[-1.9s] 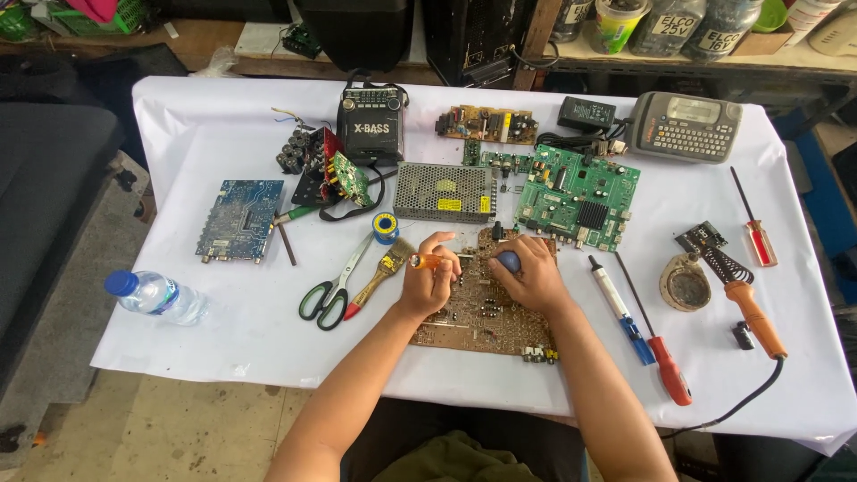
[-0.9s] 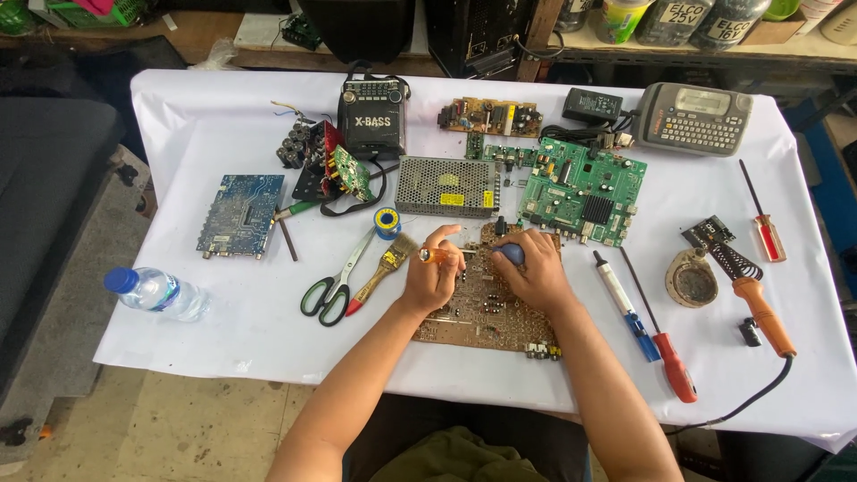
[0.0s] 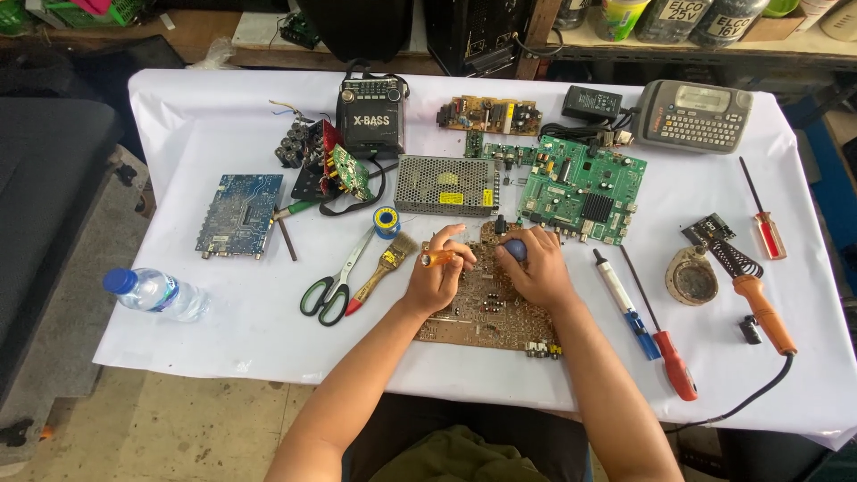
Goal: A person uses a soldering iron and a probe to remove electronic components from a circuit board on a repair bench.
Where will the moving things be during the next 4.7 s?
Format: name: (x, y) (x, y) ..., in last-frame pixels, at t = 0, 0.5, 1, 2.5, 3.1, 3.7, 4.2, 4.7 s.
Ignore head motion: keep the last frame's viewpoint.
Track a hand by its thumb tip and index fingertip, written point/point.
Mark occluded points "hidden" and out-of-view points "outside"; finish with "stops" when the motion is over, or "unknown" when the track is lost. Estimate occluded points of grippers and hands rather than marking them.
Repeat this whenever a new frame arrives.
orange-handled probe screwdriver: (439, 257) (442, 258) (444, 256) (459, 262) (461, 263) (457, 263) (461, 270) (454, 263)
blue-handled tool: (513, 249) (517, 247) (518, 249) (532, 241) (531, 241) stops
left hand: (458, 258)/(463, 230) (463, 258)/(466, 229) (464, 258)/(468, 226) (474, 263)/(480, 228) (475, 264)/(481, 228) (473, 263)/(479, 227) (477, 279)/(482, 231) (475, 259)/(478, 261)
right hand: (498, 249)/(504, 243) (502, 245)/(511, 242) (503, 246)/(512, 244) (517, 236)/(525, 237) stops

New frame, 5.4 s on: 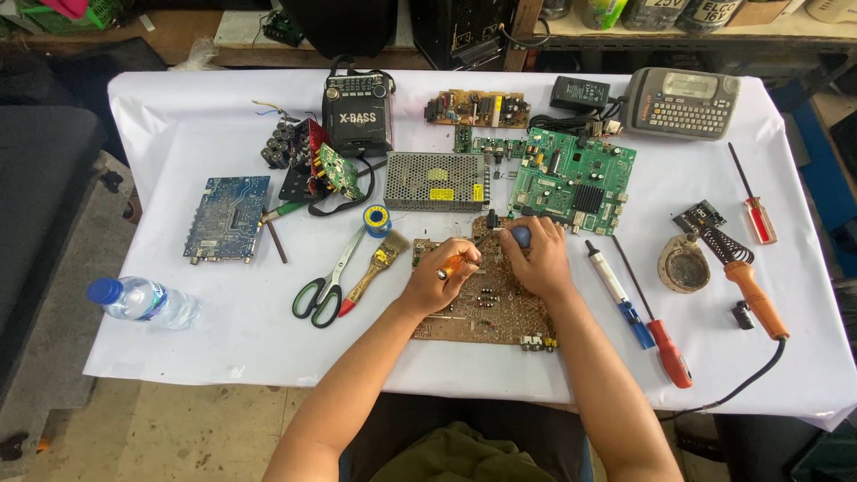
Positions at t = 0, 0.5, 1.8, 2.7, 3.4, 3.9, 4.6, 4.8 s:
blue-handled tool: (518, 234) (518, 234) (534, 231) (542, 228) stops
right hand: (504, 231)/(511, 229) (505, 229)/(511, 227) (517, 224)/(527, 227) (526, 220)/(535, 223) stops

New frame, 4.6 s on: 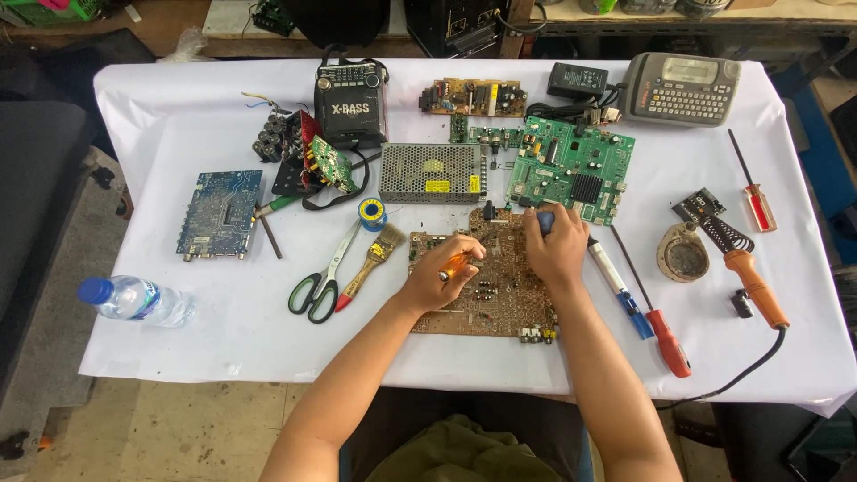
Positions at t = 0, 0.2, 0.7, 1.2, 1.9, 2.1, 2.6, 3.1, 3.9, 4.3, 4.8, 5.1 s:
orange-handled probe screwdriver: (455, 265) (455, 265) (454, 262) (450, 261) (447, 263) (449, 263) (448, 263) (447, 262) (437, 260) (434, 263) (435, 261) (442, 260)
blue-handled tool: (544, 221) (544, 219) (546, 220) (541, 222) (533, 224) (530, 223) (532, 227) (525, 225) (511, 230) stops
left hand: (478, 269)/(480, 261) (477, 268)/(480, 261) (477, 266)/(480, 260) (472, 267)/(477, 260) (470, 266)/(475, 258) (472, 267)/(476, 260) (470, 266)/(475, 256) (469, 265)/(475, 257) (458, 267)/(465, 255) (454, 269)/(464, 254) (455, 268)/(463, 255) (463, 267)/(470, 255)
right hand: (527, 211)/(534, 215) (526, 210)/(534, 212) (527, 211)/(537, 215) (525, 213)/(532, 217) (516, 217)/(523, 220) (513, 218)/(522, 220) (517, 220)/(526, 223) (509, 220)/(516, 221) (494, 227)/(501, 227) stops

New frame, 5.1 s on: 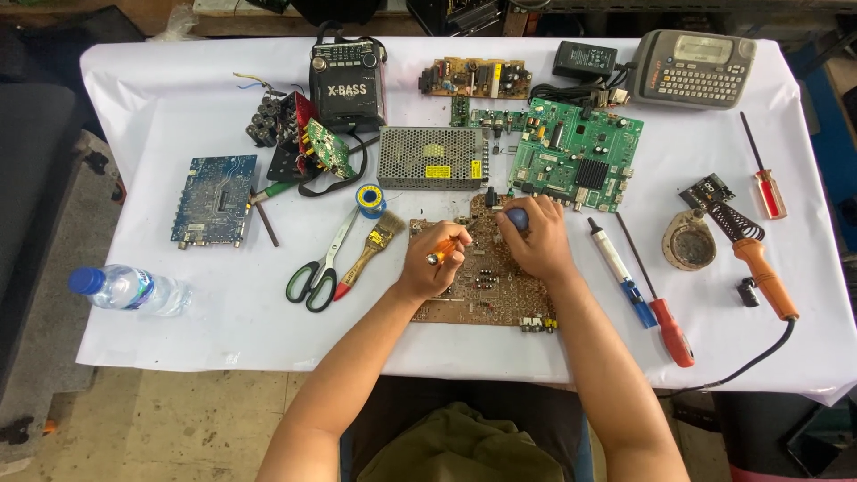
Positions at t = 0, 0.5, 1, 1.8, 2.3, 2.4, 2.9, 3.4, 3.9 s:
orange-handled probe screwdriver: (443, 249) (441, 250) (444, 250) (440, 252) (433, 252) (432, 253) stops
blue-handled tool: (514, 217) (516, 218) (517, 217) (510, 222) (506, 227) (506, 227) (499, 230) (496, 229) (499, 222)
left hand: (465, 257)/(472, 244) (460, 258)/(468, 244) (462, 259)/(470, 244) (456, 259)/(467, 243) (449, 260)/(462, 243) (446, 261)/(459, 243) stops
right hand: (499, 214)/(506, 213) (503, 215)/(509, 215) (502, 215)/(512, 214) (494, 224)/(500, 218) (493, 228)/(496, 224) (491, 229)/(496, 223) (485, 235)/(489, 225) (483, 234)/(487, 221) (491, 225)/(490, 216)

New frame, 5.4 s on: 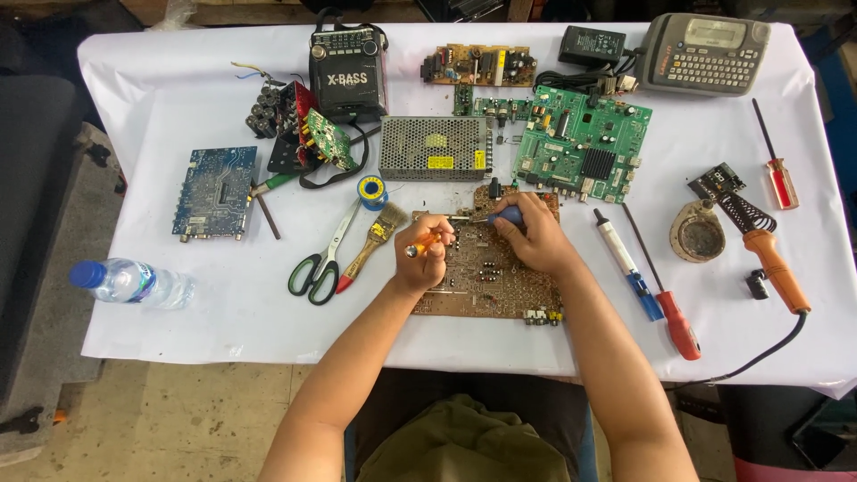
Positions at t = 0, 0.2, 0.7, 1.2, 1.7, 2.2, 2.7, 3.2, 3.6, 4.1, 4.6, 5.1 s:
orange-handled probe screwdriver: (424, 244) (426, 244) (421, 245) (425, 244) (428, 245) (442, 229) (456, 222) (458, 228) (458, 221) (466, 222) (463, 226) (461, 219)
blue-handled tool: (503, 216) (501, 218) (504, 217) (507, 217) (508, 219) (499, 219) (491, 217) (483, 215) (486, 215) stops
left hand: (440, 248)/(451, 234) (441, 249)/(454, 234) (435, 250)/(449, 234) (441, 250)/(454, 236) (444, 252)/(459, 238) (450, 233)/(455, 211) (452, 232)/(459, 200) (461, 240)/(469, 214) (474, 235)/(465, 214) (468, 230)/(471, 217) (474, 237)/(465, 217) (460, 228)/(475, 207)
right hand: (497, 220)/(497, 210) (493, 222)/(493, 210) (494, 221)/(494, 210) (494, 223)/(497, 214) (490, 225)/(498, 208) (483, 230)/(491, 204) (489, 226)/(489, 185) (499, 218)/(482, 203) (484, 224)/(483, 207) (494, 219)/(496, 209) (498, 217)/(498, 210) (503, 212)/(499, 204)

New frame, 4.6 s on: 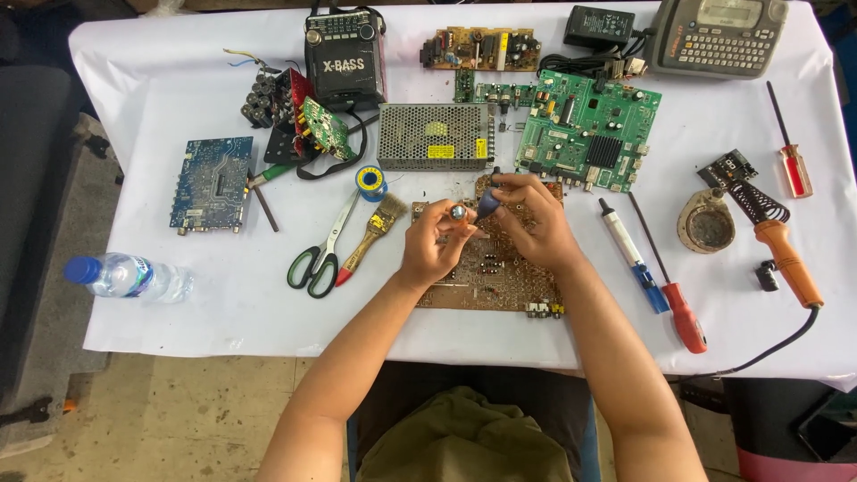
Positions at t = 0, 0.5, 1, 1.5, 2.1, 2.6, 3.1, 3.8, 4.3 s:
left hand: (473, 228)/(463, 208) (458, 219)/(474, 197) (466, 223)/(460, 206) (459, 218)/(465, 197) (470, 226)/(465, 215) (460, 224)/(470, 212) (456, 222)/(470, 210) (474, 231)/(467, 213) (473, 230)/(474, 222)

